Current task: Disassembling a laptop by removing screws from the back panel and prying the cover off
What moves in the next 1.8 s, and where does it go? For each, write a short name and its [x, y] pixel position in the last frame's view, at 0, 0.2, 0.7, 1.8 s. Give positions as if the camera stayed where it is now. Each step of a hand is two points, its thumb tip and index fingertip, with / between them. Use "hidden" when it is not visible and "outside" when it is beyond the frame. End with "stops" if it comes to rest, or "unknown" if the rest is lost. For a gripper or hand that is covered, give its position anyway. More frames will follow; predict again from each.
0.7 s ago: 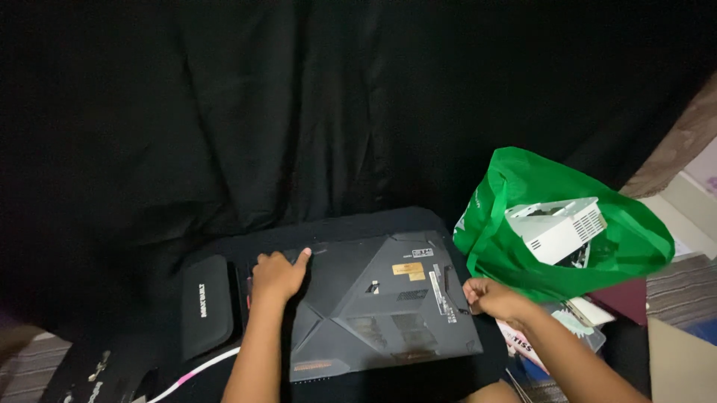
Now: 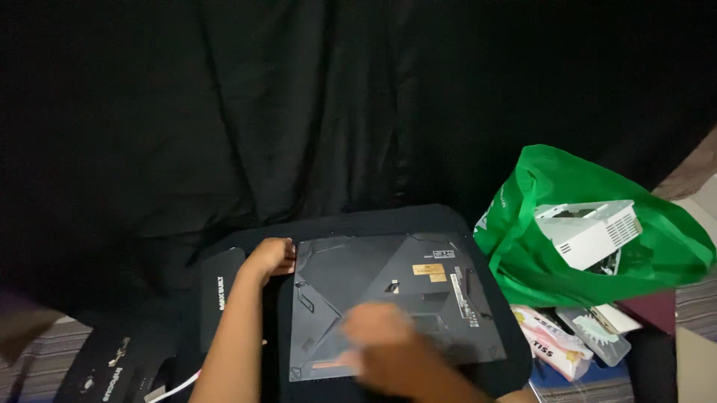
right hand: [349, 353]/[353, 333] [277, 369]/[284, 340] [272, 324]/[275, 307] [283, 386]/[275, 359]

